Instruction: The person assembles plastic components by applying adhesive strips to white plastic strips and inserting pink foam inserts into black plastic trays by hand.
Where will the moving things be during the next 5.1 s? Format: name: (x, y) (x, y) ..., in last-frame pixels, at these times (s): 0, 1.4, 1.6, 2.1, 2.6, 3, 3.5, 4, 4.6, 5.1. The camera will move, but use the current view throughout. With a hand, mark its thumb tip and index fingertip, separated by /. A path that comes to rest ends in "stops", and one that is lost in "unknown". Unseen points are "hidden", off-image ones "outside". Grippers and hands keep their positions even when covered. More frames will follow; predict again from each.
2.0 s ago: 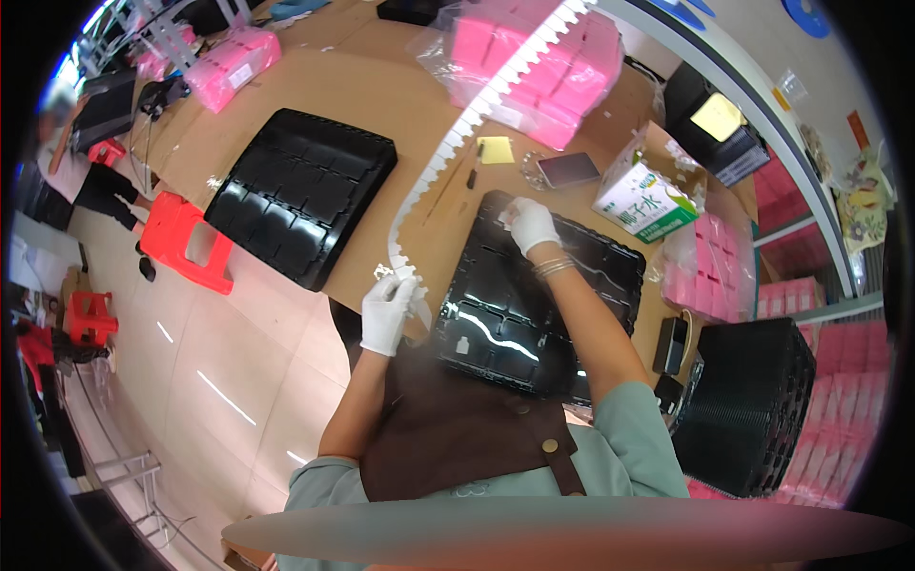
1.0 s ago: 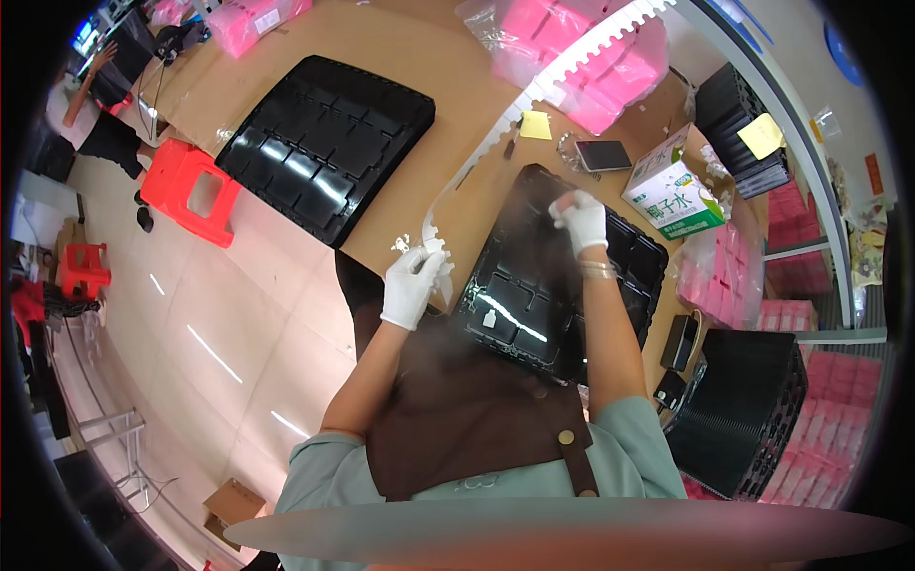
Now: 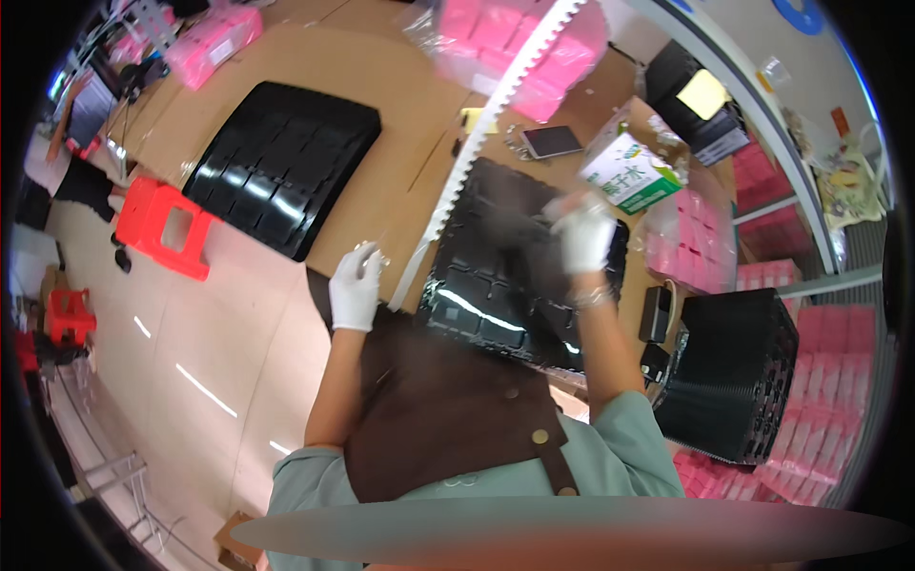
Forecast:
pink foam insert sheet: hidden (613, 245) (572, 250) (558, 253) (545, 273) stops
left hand: (377, 256)/(373, 245) (549, 249)/(548, 252) (509, 243)/(509, 247) (491, 244)/(492, 217) (450, 297)/(432, 254) (444, 291)/(429, 255) (488, 270)/(478, 232) (515, 235)/(511, 199) (506, 216)/(493, 183) (437, 323)/(455, 309)
right hand: (569, 219)/(563, 219) (560, 282)/(562, 276) (622, 280)/(634, 279) (604, 294)/(605, 297) (593, 331)/(592, 336) (588, 327)/(588, 331) (611, 298)/(632, 287) unknown

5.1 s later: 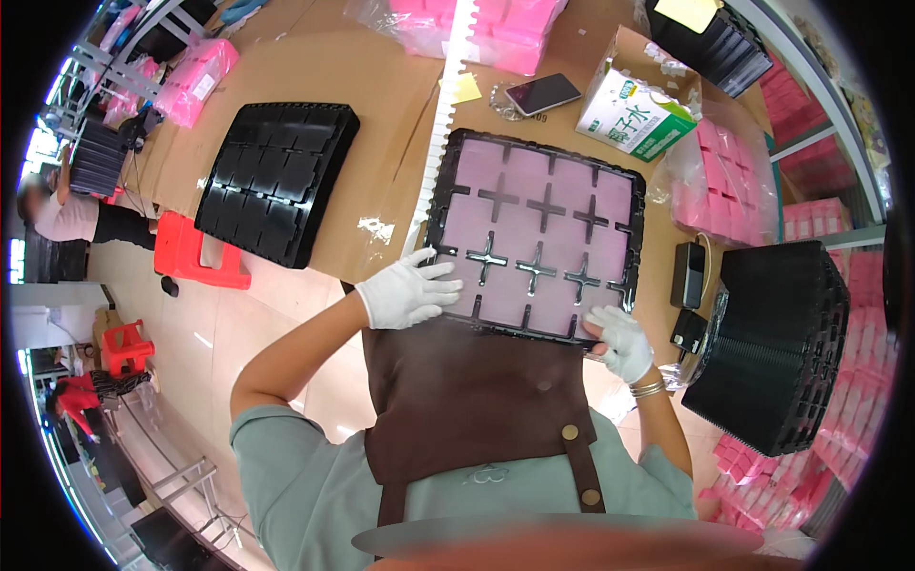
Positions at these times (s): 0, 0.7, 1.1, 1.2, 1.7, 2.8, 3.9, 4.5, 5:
long white strip of adhesive tabs: (445, 107) (445, 107) (445, 107) (445, 107) (445, 107) (445, 107) (425, 62) (383, 81) (397, 92)
black plastic tray: (538, 237) (534, 239) (538, 237) (538, 239) (262, 152) (277, 176) stops
pink foam insert sheet: (539, 237) (537, 240) (540, 239) (540, 240) (268, 148) hidden hidden hidden hidden
left hand: (436, 311)/(454, 294) (448, 306)/(414, 255) (451, 304)/(417, 245) (453, 300)/(417, 243) (183, 323)/(189, 308) (372, 201)/(360, 180) (371, 199)/(381, 200) (390, 210)/(399, 215) (423, 212)/(428, 218)
right hand: (594, 351)/(596, 323) (620, 331)/(634, 324) (607, 324)/(634, 314) (604, 321)/(637, 312) (563, 276)/(579, 248) (403, 471)/(322, 490) (466, 168)/(465, 168) (423, 214)/(429, 207) (438, 235)/(441, 233)

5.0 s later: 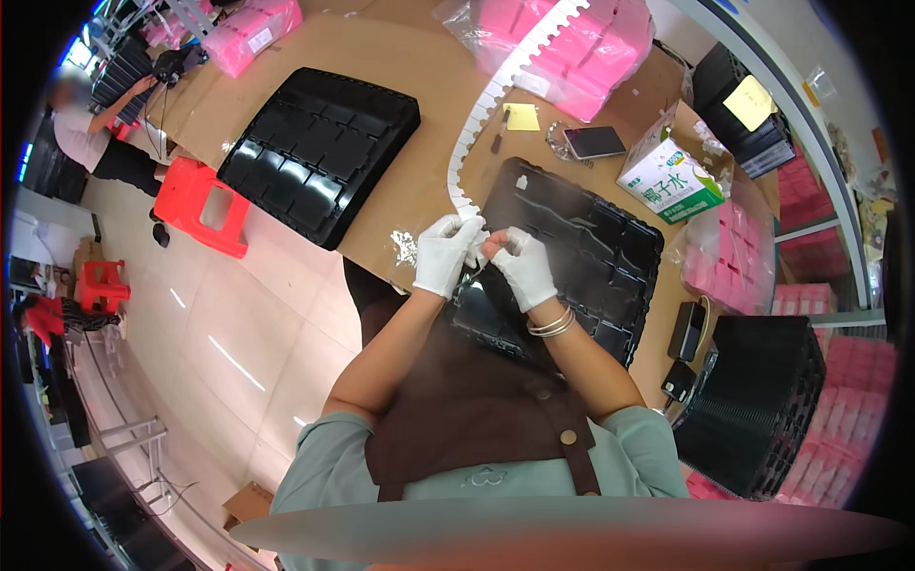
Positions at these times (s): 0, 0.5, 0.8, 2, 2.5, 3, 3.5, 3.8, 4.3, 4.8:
long white strip of adhesive tabs: (486, 103) (465, 104) (484, 109) (547, 97) (533, 112) (512, 121) (510, 124) (506, 125) (494, 121) (502, 130)
small white adhesive tab: (483, 237) (475, 311) stops
left hand: (478, 223)/(481, 230) (432, 218)/(437, 223) (454, 239)/(458, 244) (526, 241)/(523, 253) (525, 241)/(526, 247) (493, 225)/(493, 235) (496, 228)/(495, 235) (490, 228)/(490, 235) (473, 226)/(476, 232) (460, 233)/(460, 236)
right hand: (485, 249)/(487, 247) (485, 302)/(484, 297) (475, 275)/(482, 252) (626, 233)/(642, 222) (529, 273)/(534, 269) (618, 353)/(617, 352) stops

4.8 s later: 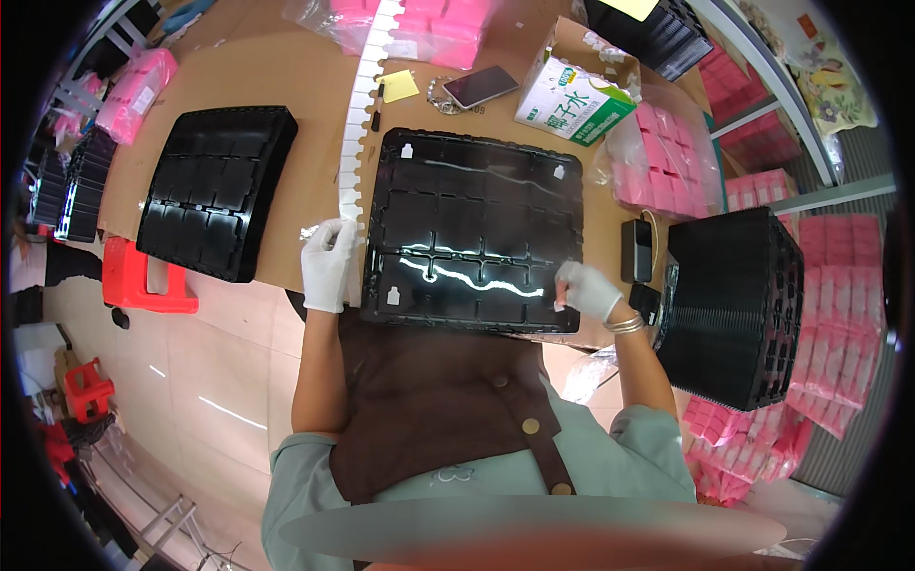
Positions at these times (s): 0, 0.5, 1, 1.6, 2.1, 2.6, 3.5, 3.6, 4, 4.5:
long white strip of adhesive tabs: (359, 108) (362, 116) (357, 116) (351, 120) (364, 86) (372, 76) (395, 55) (401, 54) (395, 51) (386, 71)
small white adhesive tab: (407, 151) (407, 151) (407, 151) (407, 151) (407, 151) (407, 151) (407, 151) (407, 151) (407, 151) (400, 197)
right hand: (564, 296)/(563, 295) (557, 305)/(558, 298) (556, 304)/(560, 303) (568, 307)/(568, 306) (566, 171)/(564, 169) (563, 175)/(566, 171) (425, 149)/(420, 150) (419, 154)/(417, 156) (420, 152)/(421, 152) (422, 192)/(417, 195)

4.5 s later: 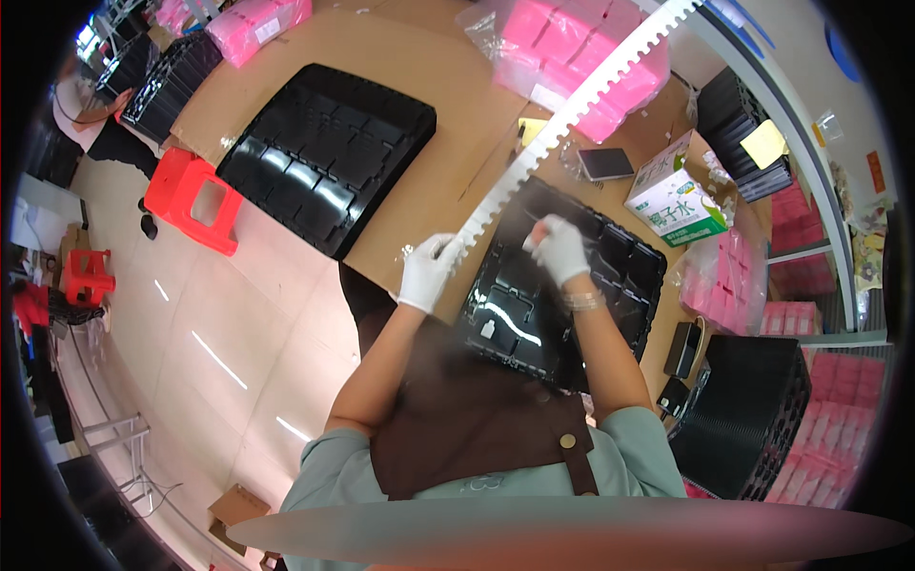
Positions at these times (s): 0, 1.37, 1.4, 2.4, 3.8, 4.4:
long white strip of adhesive tabs: (558, 126) (583, 118) stops
pink foam insert sheet: hidden hidden hidden (641, 279) (578, 294) (571, 294)
left hand: (460, 242)/(465, 244) (442, 254)/(445, 245) (442, 255)/(445, 246) (604, 268)/(599, 269) (492, 282)/(479, 250) (556, 198)/(543, 189)
right hand: (536, 243)/(531, 244) (733, 200)/(732, 200) (738, 210)/(738, 210) (622, 308)/(625, 300) (636, 355)/(650, 345) (617, 313)/(632, 294)

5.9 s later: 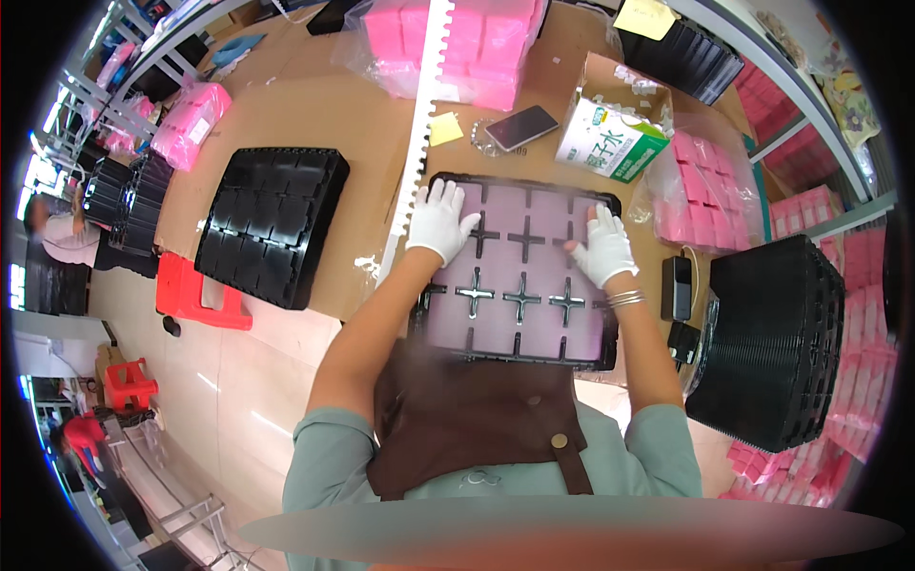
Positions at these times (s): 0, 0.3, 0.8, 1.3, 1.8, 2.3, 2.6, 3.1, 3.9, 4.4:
long white strip of adhesive tabs: (420, 126) (420, 126) (420, 126) (420, 126) (430, 106) (437, 94) (414, 96) (398, 118) (371, 88) (361, 100)
black plastic tray: (519, 268) (519, 268) (520, 271) (521, 266) (361, 190) (237, 219) (263, 217) stops
pink foam insert sheet: (522, 268) (522, 267) (523, 270) (524, 266) (361, 190) hidden hidden hidden hidden hidden
left hand: (473, 217)/(457, 191) (452, 331)/(468, 301) (429, 356)/(433, 346) (438, 325)/(406, 293) (243, 354)/(240, 336) (274, 265)/(269, 254) (311, 261)/(307, 256) (416, 228)/(418, 229) (369, 200)/(376, 201) (389, 207)/(393, 206)
right hand: (570, 246)/(598, 213) (581, 343)/(587, 302) (598, 373)/(598, 355) (591, 338)/(617, 329) (594, 313)/(613, 271) (412, 231)/(410, 221) (418, 235)/(414, 233) (448, 252)/(449, 250) (468, 196)/(467, 193) (419, 223)/(420, 216)

